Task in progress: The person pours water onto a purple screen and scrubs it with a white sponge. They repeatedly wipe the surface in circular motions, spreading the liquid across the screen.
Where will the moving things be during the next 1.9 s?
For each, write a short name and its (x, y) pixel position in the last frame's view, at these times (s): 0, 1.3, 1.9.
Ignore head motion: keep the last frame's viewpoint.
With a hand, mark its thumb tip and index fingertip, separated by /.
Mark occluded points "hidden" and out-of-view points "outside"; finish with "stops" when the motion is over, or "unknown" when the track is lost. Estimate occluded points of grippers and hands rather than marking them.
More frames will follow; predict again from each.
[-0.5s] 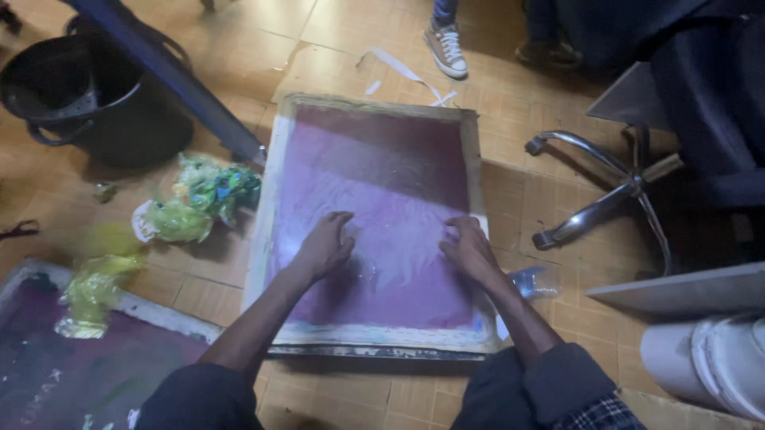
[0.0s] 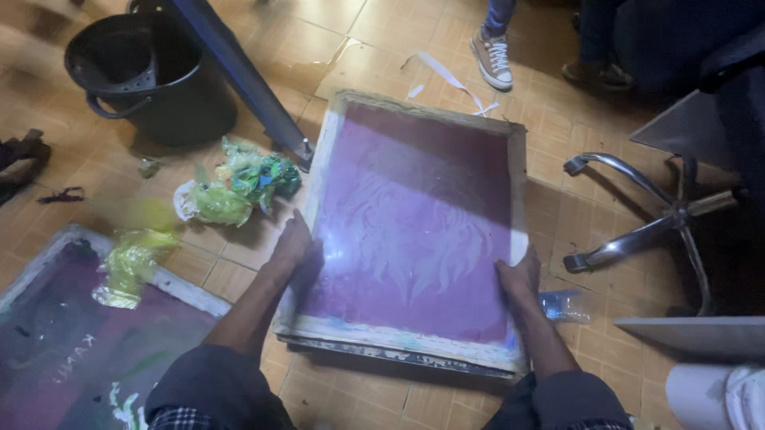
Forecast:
left hand: (319, 245)/(294, 212) (322, 248)/(295, 213) (349, 232)/(340, 202)
right hand: (500, 261)/(529, 245) (499, 264)/(534, 248) (439, 270)/(455, 239)

